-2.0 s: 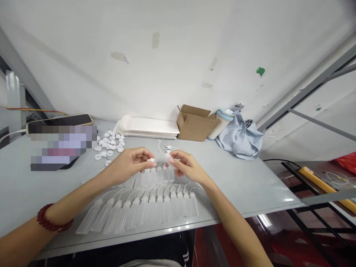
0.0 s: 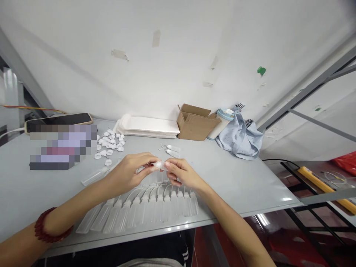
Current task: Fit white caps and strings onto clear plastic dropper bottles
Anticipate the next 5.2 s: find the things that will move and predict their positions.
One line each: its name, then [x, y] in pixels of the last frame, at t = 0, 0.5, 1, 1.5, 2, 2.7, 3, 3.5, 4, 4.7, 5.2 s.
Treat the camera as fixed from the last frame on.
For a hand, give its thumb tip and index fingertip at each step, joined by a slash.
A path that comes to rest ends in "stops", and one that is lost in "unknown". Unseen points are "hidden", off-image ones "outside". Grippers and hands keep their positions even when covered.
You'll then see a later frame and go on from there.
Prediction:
clear plastic dropper bottle: [165, 165] [165, 165] [167, 167] [165, 167] [174, 152] [175, 146] [174, 140] stops
clear plastic dropper bottle: [171, 173] [171, 173] [171, 173] [171, 173] [171, 173] [171, 173] [171, 173] [171, 173] [171, 170] [164, 164] [163, 164]
small white cap: [158, 165] [158, 164] [158, 166] [159, 167] [168, 150] [168, 145] [169, 140] stops
small white cap: hidden hidden hidden hidden hidden [109, 162] [112, 159] [125, 148] [147, 157] [154, 163] [156, 162]
left hand: [159, 167]/[161, 167] [161, 168]/[160, 169] [161, 165]/[152, 178] [157, 171]/[159, 173] [137, 149]/[138, 151] unknown
right hand: [165, 162]/[167, 173] [165, 163]/[167, 174] [161, 167]/[161, 170] [166, 165]/[168, 175] [172, 153]/[172, 154] [176, 155]/[178, 151] [179, 152]/[175, 150] [180, 157]/[180, 160] [172, 169]/[181, 173] [163, 167]/[164, 164] [162, 169]/[163, 164]

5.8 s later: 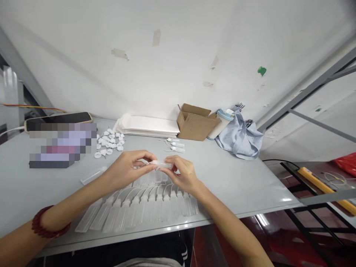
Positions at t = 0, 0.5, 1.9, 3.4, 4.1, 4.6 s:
clear plastic dropper bottle: [162, 164] [163, 167] [164, 165] [173, 154] stops
clear plastic dropper bottle: [164, 176] [164, 176] hidden [164, 173] [165, 158] [164, 164]
small white cap: [154, 162] [156, 165] [156, 165] [169, 152] stops
small white cap: hidden hidden hidden [131, 149] [151, 159] [154, 162]
left hand: [159, 165]/[156, 166] [158, 167]/[149, 177] [159, 165]/[148, 179] [135, 151]/[132, 151] [155, 161]/[154, 161] [156, 163]/[148, 172]
right hand: [161, 169]/[164, 164] [164, 166]/[164, 168] [164, 166]/[159, 165] [164, 172]/[173, 177] [164, 163]/[170, 163] [164, 165]/[164, 163]

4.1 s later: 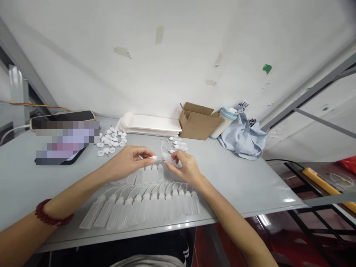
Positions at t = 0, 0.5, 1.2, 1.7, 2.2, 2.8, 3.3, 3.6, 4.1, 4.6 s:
clear plastic dropper bottle: [167, 156] [166, 163] [167, 162] [167, 163] [167, 164] [167, 167] [166, 167] [167, 167] [167, 166] [181, 145]
small white cap: [154, 158] [156, 161] [158, 161] [158, 162] [159, 162] [160, 167] [159, 165] [160, 166] [160, 165] [175, 143]
left hand: [157, 159]/[156, 160] [159, 162]/[150, 171] [160, 161]/[154, 172] [161, 162]/[156, 171] [161, 163]/[158, 171] [161, 169]/[154, 179] [160, 163]/[151, 179] [162, 166]/[155, 178] [160, 169]/[158, 169] [115, 143]/[125, 141]
right hand: [167, 162]/[172, 162] [166, 164]/[166, 162] [164, 166]/[167, 162] [165, 166]/[167, 162] [163, 168]/[163, 164] [166, 166]/[165, 172] [163, 172]/[161, 166] [166, 168]/[163, 170] [167, 161]/[166, 173] [181, 147]/[180, 141]

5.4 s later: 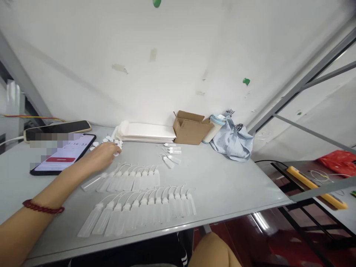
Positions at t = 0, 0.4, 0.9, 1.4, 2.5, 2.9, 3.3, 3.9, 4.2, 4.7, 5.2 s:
clear plastic dropper bottle: [157, 178] [157, 178] [157, 178] [157, 177] [157, 161] [157, 163] [156, 163] [157, 163] stops
small white cap: [117, 154] [117, 153] [116, 153] hidden [149, 159] [150, 161] [149, 160] [149, 160] [149, 163] [151, 162] [152, 165]

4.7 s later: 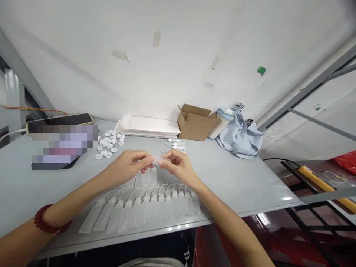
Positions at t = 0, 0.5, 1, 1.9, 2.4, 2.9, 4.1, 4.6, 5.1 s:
clear plastic dropper bottle: [160, 162] [161, 163] [163, 159] [161, 159] [173, 157] [172, 157] hidden hidden hidden
clear plastic dropper bottle: [153, 177] [153, 177] [153, 177] [153, 177] [153, 177] [153, 177] [152, 162] [155, 168] [157, 167]
small white cap: [154, 160] [154, 163] [154, 160] [155, 159] [169, 154] [168, 155] hidden hidden hidden
small white cap: hidden hidden hidden hidden hidden hidden [147, 156] [149, 164] [150, 162]
left hand: [156, 159]/[154, 167] [156, 165]/[157, 168] [156, 160]/[155, 166] [148, 160]/[145, 161] unknown
right hand: [158, 161]/[162, 162] [162, 154]/[168, 166] [160, 160]/[159, 159] [159, 157]/[160, 160] [173, 150]/[170, 145] [155, 178]/[149, 178] [156, 167]/[157, 168] [157, 167]/[160, 167] [159, 161]/[162, 162]

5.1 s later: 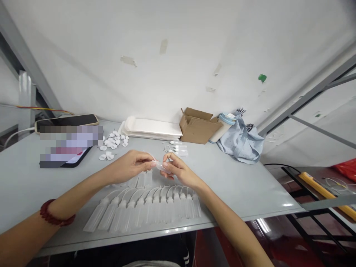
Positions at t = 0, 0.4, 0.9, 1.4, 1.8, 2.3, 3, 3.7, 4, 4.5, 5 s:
clear plastic dropper bottle: [161, 168] [159, 168] [160, 167] [162, 169] [161, 168] [162, 169] [163, 170] [163, 168] [163, 161] stops
left hand: [158, 163]/[155, 171] [157, 163]/[142, 176] [158, 164]/[144, 176] [158, 166]/[155, 172] [159, 160]/[146, 176] [160, 165]/[146, 179] [161, 164]/[148, 180] [163, 168]/[156, 175] [161, 162]/[157, 167] [160, 163]/[161, 163] [158, 164]/[158, 169]
right hand: [163, 163]/[165, 164] [162, 164]/[158, 165] [162, 163]/[160, 164] [163, 161]/[162, 164] [162, 162]/[161, 164] [162, 164]/[159, 166] [163, 162]/[160, 166] [163, 160]/[161, 164] [161, 163]/[160, 160] [166, 158]/[164, 162] [166, 160]/[164, 165]

